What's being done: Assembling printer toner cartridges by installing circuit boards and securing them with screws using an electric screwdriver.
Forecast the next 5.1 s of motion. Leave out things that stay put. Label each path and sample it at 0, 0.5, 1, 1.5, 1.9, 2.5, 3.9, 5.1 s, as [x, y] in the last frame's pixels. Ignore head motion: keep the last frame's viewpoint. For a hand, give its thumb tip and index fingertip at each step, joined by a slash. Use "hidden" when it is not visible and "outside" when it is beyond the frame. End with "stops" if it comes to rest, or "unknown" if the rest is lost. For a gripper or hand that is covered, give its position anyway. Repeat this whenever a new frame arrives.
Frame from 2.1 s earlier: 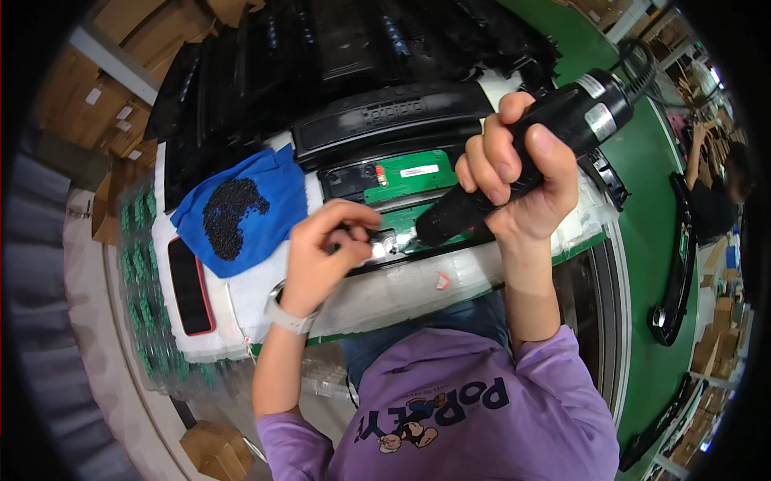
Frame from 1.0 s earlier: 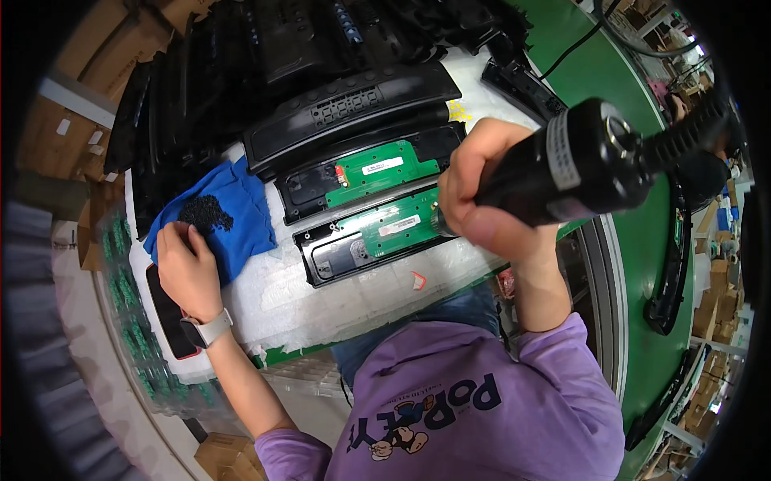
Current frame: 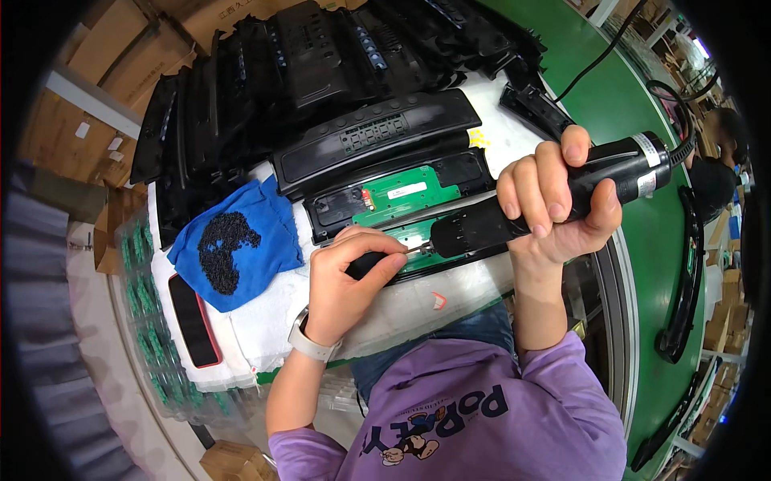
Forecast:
black electric screwdriver: [548, 198] [545, 193] [576, 154] [524, 121] [602, 144] [554, 152] [543, 168] [543, 168]
black plastic panel with circuit board: [416, 247] [416, 247] [416, 247] [416, 247] [442, 237] [425, 197] [357, 125] [369, 121]
black plastic panel with circuit board: [400, 192] [400, 192] [400, 192] [400, 192] [400, 192] hidden [364, 154] [375, 149]
left hand: [400, 259]/[398, 253] [404, 268]/[397, 255] [414, 285]/[406, 240] [414, 280]/[406, 238] [415, 275]/[408, 237] [407, 215]/[414, 190] [310, 182]/[257, 155] [266, 172]/[255, 172]
right hand: [620, 190]/[579, 150] [590, 167]/[558, 139] [545, 148]/[536, 129] [477, 139]/[485, 132] [583, 146]/[568, 124] [539, 149]/[553, 120] [442, 128]/[454, 92] [468, 160]/[493, 118]

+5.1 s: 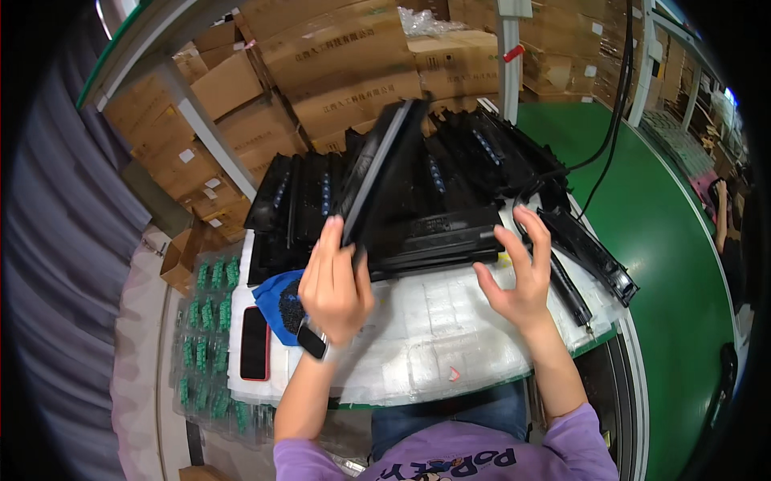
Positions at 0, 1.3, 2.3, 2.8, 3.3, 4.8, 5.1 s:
black plastic panel with button holes: [376, 168] [451, 285] stops
black plastic panel with button holes: [393, 174] [502, 339] [473, 320] stops
black button strip: hidden [422, 351] [429, 368] [457, 301] [429, 320] [448, 298] [448, 298]
left hand: [355, 250]/[349, 248] [426, 356]/[406, 355] [421, 370]/[422, 362] [415, 322]/[416, 310] [409, 332]/[409, 327] [435, 363]/[437, 314] [426, 350]/[437, 307]
right hand: [485, 265]/[496, 235] [525, 354]/[531, 342] [443, 373]/[426, 335] [432, 308]/[426, 288] [453, 322]/[451, 314] [534, 393]/[422, 402] [525, 402]/[394, 412]

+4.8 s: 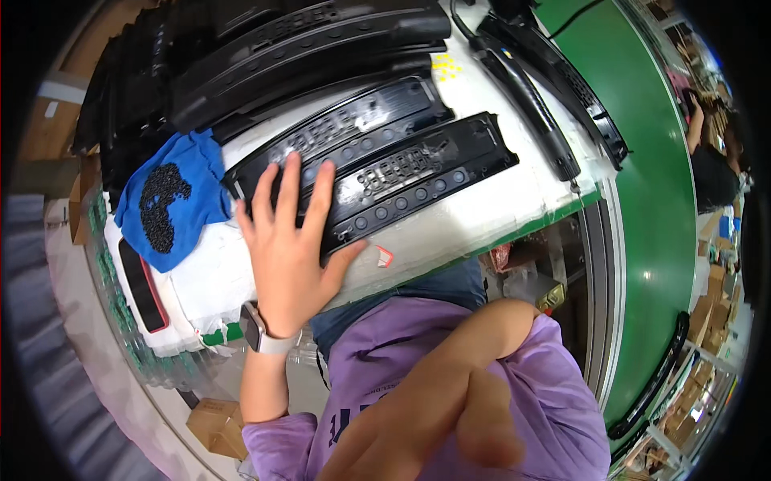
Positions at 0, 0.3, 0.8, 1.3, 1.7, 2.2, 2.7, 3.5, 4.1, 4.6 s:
green circuit board: hidden hidden hidden hidden hidden hidden hidden [107, 348] [334, 121] [333, 131]
green circuit board: hidden hidden hidden hidden hidden hidden hidden [111, 370] [214, 225] [236, 188]
clear plastic tray of circuit boards: [116, 291] [116, 291] [116, 291] [125, 307] [120, 338] [110, 294] stops
left hand: [354, 243]/[338, 169] [336, 227]/[336, 157] [172, 318]/[157, 308] [195, 352]/[179, 357] [177, 365]/[178, 374] [142, 266]/[128, 273] [129, 278]/[123, 289] [111, 361]/[101, 355] [205, 211]/[228, 186] [223, 166]/[257, 154]
right hand: [566, 391]/[331, 444] [547, 407]/[291, 445] [309, 346]/[262, 284] [259, 323]/[214, 303] [251, 310]/[219, 290] [252, 317]/[222, 295] [253, 321]/[226, 295] [240, 328]/[211, 314] [384, 123]/[367, 89] [366, 116]/[328, 103]

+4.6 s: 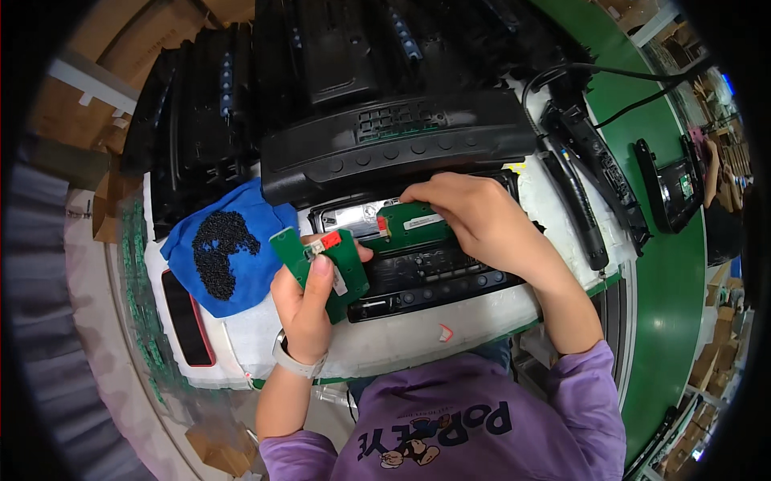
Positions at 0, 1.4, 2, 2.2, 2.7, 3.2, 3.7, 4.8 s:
black electric screwdriver: [575, 204] [575, 204] [575, 204] [575, 204] [575, 204] [562, 185] [562, 182] [683, 170]
green circuit board: [323, 267] [402, 268] [448, 281] [447, 281] [452, 278] stops
small bunch of black screws: hidden hidden hidden hidden hidden [212, 243] [209, 236] [388, 237]
left hand: [319, 252]/[346, 239] [403, 343]/[362, 248] [404, 312]/[404, 281] [405, 312]/[408, 283] [397, 316]/[420, 290] [227, 248]/[213, 252] [204, 235]/[209, 237] [369, 232]/[387, 231]
right hand: [446, 212]/[415, 196] [448, 274]/[428, 236] [468, 270]/[447, 256] [464, 273]/[444, 257] [473, 274]/[469, 237] [562, 220]/[574, 198] [567, 208]/[585, 186] unknown

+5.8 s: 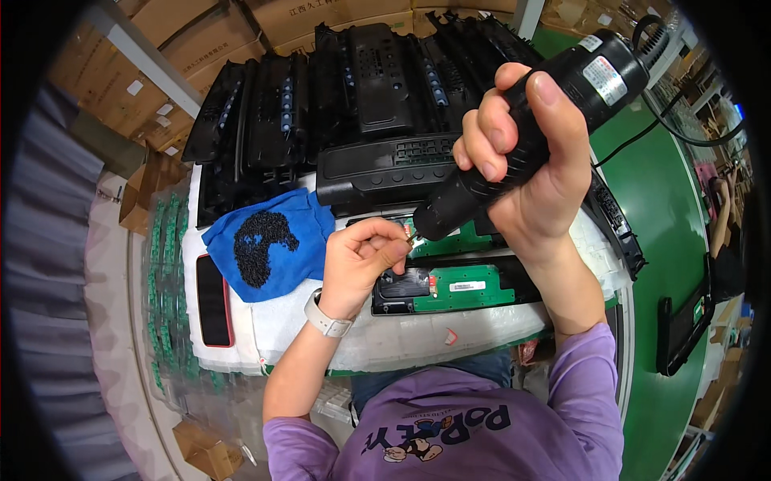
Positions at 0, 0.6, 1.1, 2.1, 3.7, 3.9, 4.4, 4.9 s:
black electric screwdriver: [530, 138] [450, 149] [414, 151] [450, 147] [434, 156] [405, 166] [402, 161] [530, 146]
small bunch of black screws: [405, 242] hidden hidden hidden hidden hidden hidden [395, 228]
right hand: [545, 74]/[495, 74] [395, 171]/[402, 147] [365, 188]/[382, 171] [390, 176]/[396, 149] [376, 196]/[383, 164] [358, 207]/[371, 176] [361, 207]/[377, 180] [537, 121]/[479, 98]

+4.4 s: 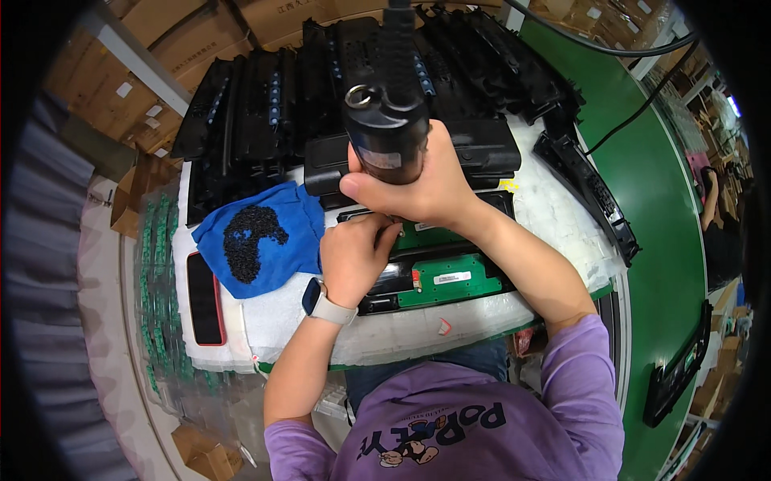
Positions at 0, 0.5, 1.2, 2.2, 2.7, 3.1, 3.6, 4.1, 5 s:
black electric screwdriver: [385, 144] [514, 121] [506, 126] [439, 172] [471, 141] [456, 141] [437, 136] [446, 130] [506, 152]
left hand: [395, 227]/[387, 230] [379, 214]/[381, 208] [388, 231]/[393, 222] [354, 211]/[368, 204] [369, 216]/[374, 207] [373, 215]/[378, 208] [372, 215]/[376, 205] [372, 217]/[377, 207] [348, 206]/[390, 194]
right hand: [347, 194]/[363, 167] [521, 96]/[461, 78] [516, 75]/[465, 70] [387, 228]/[393, 199] [409, 174]/[412, 143] [398, 170]/[403, 143] [379, 167]/[392, 150] [393, 154]/[397, 141] [554, 159]/[470, 118]

